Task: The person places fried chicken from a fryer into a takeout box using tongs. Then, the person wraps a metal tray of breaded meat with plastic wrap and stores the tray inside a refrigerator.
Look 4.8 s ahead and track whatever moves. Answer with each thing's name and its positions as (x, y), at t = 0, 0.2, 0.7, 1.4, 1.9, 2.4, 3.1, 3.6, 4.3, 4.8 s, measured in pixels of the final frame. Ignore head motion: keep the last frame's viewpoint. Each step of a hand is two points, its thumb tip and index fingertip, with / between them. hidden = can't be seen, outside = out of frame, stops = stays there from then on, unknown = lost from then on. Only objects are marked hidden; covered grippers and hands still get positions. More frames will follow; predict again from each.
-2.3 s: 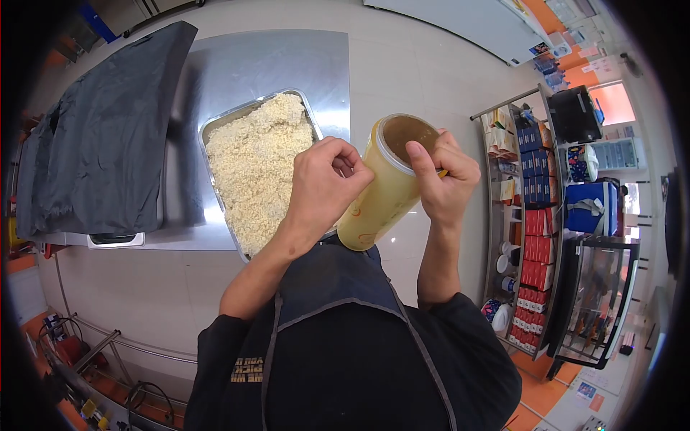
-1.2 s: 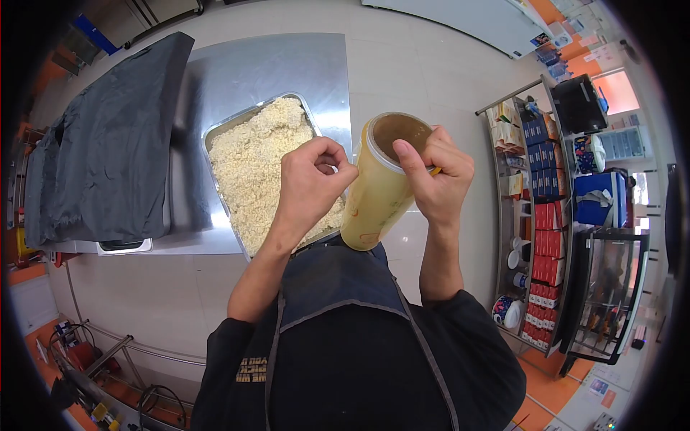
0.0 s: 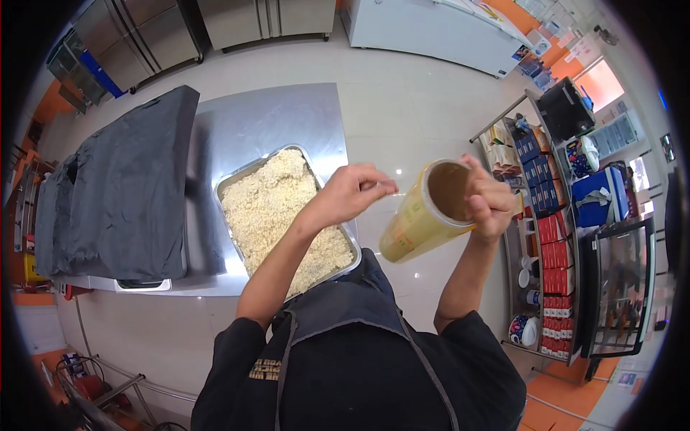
yellowish roll of plastic wrap: (424, 218) (426, 208) (360, 168) (220, 120) (229, 140) (242, 138) (247, 138) (251, 138) stops
left hand: (389, 190)/(391, 187) (385, 160)/(390, 161) (329, 89)/(336, 93) (213, 65)/(212, 65) (253, 100)/(252, 101) (253, 128)/(243, 124) (244, 130)/(233, 134) (229, 129)/(226, 145) (220, 137)/(218, 155) (218, 141)/(216, 152)
right hand: (468, 198)/(478, 209) (491, 195)/(489, 201) (433, 195)/(444, 160) (268, 111)/(268, 101) (273, 118)/(277, 103) (261, 104)/(266, 102) (273, 89)/(278, 90) (274, 87)/(279, 88) (279, 85)/(284, 86) (281, 83)/(286, 84)

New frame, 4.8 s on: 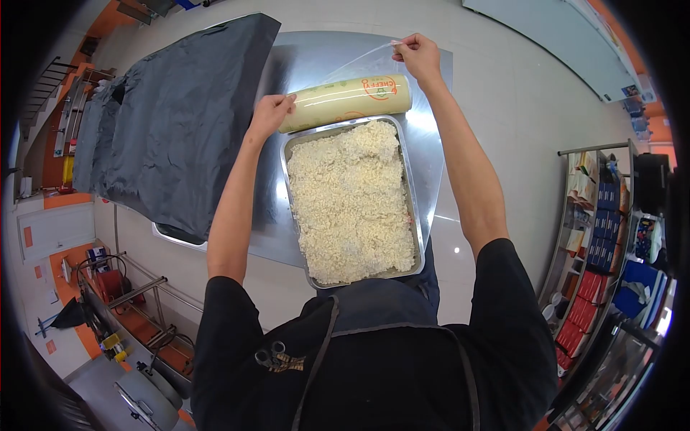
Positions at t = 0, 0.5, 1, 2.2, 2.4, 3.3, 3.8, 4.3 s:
left hand: (295, 95)/(291, 105) (299, 101)/(286, 101) (269, 105)/(265, 104) (284, 128)/(272, 126) (287, 127)/(275, 119) (291, 104)/(288, 100) (299, 110)/(289, 101) (281, 97)/(280, 101)
right hand: (393, 43)/(399, 46) (399, 38)/(404, 40) (393, 40)/(400, 44) (391, 40)/(398, 43) (390, 40)/(397, 43) (384, 36)/(387, 38) (384, 32)/(389, 35) (397, 29)/(401, 32)

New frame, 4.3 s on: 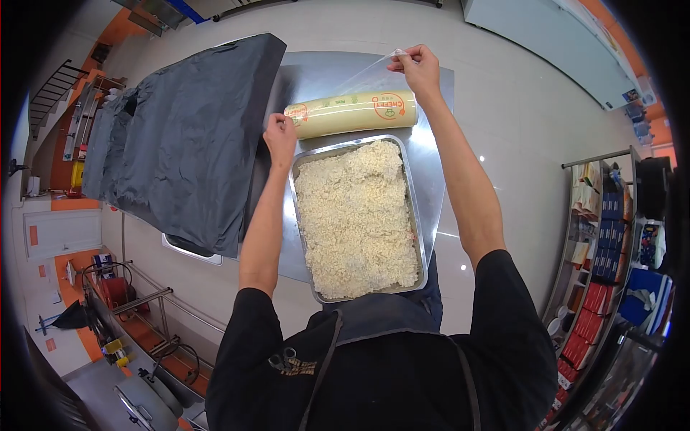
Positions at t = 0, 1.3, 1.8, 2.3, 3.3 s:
yellowish roll of plastic wrap: (350, 114) (347, 123) (349, 120) (332, 118) (331, 121)
left hand: (289, 117)/(289, 121) (301, 132)/(293, 125) (291, 105)/(293, 105) (286, 115)/(283, 120) (275, 112)/(268, 129)
right hand: (398, 51)/(402, 54) (392, 54)/(397, 57) (405, 57)/(410, 60) (383, 32)/(387, 34) (390, 38)/(394, 39)

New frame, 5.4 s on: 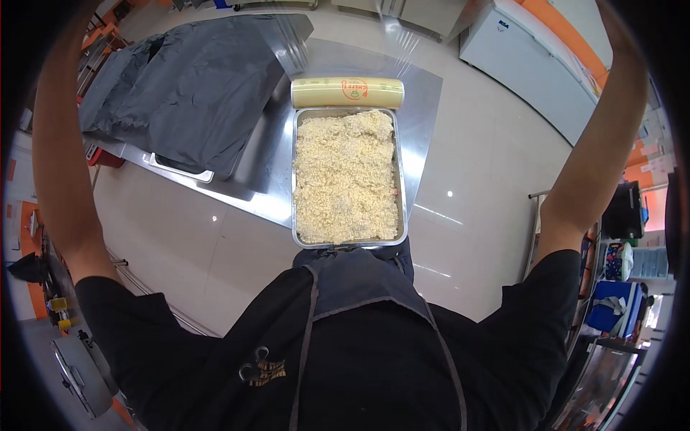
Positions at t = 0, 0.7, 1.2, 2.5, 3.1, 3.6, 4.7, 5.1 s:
metal tray of breaded meat: (347, 176) (347, 176) (347, 176) (347, 176) (347, 176) (347, 176) (343, 195) (344, 197)

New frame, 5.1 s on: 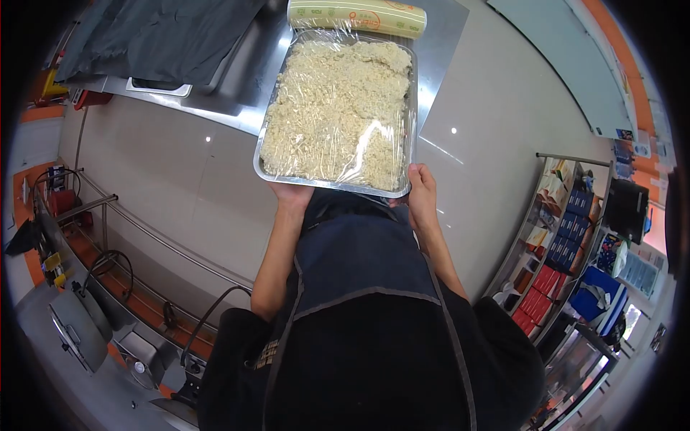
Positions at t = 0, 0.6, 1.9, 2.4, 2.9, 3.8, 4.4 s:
left hand: (265, 157)/(291, 137) (316, 153)/(355, 153) (283, 170)/(287, 171) (299, 94)/(292, 94) (306, 94)/(296, 93) (279, 104)/(279, 106) (277, 111)/(279, 114)
right hand: (413, 165)/(403, 173) (412, 161)/(401, 168) (410, 132)/(395, 132) (412, 86)/(415, 88) (408, 78)/(405, 83) (414, 114)/(415, 116) (415, 121)/(410, 122)

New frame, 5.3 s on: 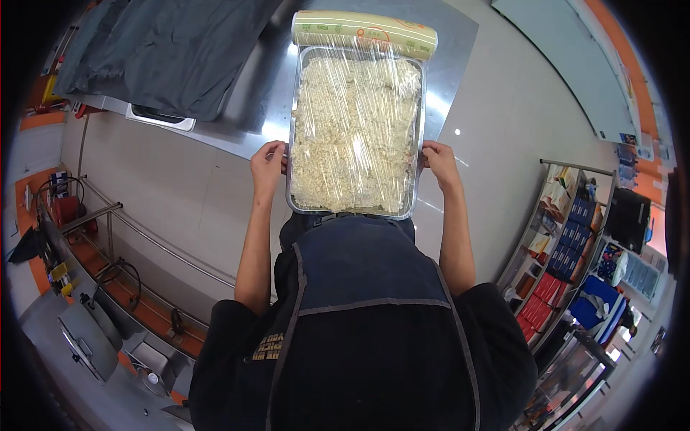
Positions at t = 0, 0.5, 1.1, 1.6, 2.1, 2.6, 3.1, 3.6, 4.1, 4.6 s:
metal tray of breaded meat: (357, 131) (357, 131) (356, 129) (360, 118) (359, 119) (360, 116) (369, 98) (362, 110) (361, 128) (384, 108)
left hand: (284, 146)/(285, 145) (294, 124)/(288, 120) (309, 40)/(315, 47) (302, 25)/(312, 28) (303, 34)/(313, 36) (301, 33)/(315, 34) outside outside outside/(300, 4) outside
right hand: (425, 150)/(417, 146) (431, 122)/(430, 120) (430, 62)/(421, 63) (439, 48)/(433, 50) (436, 55)/(421, 56) (432, 110)/(409, 108) (462, 98)/(436, 91) (508, 107)/(474, 95) (484, 107)/(456, 99) (520, 97)/(483, 85)

